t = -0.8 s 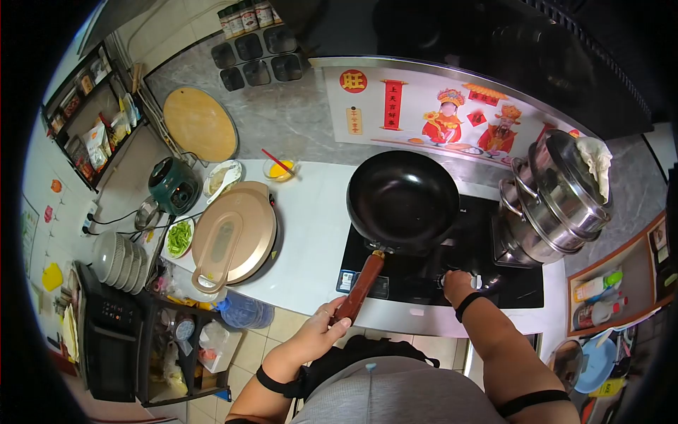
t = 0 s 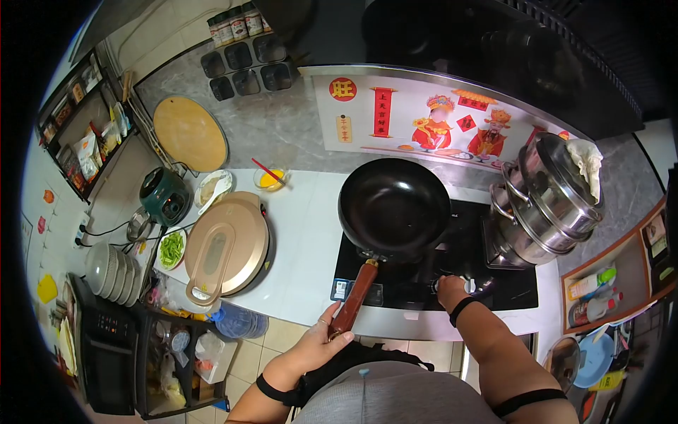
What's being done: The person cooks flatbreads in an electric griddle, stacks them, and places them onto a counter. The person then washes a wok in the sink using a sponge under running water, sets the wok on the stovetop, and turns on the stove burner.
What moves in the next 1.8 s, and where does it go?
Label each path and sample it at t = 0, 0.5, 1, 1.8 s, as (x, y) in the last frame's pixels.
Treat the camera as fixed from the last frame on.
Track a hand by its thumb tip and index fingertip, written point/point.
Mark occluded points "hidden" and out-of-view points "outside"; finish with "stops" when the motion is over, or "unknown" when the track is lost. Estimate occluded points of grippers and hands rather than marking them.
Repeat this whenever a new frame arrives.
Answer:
left hand: (350, 335)/(339, 307) (350, 336)/(342, 300) (348, 335)/(341, 302) (337, 329)/(332, 305)

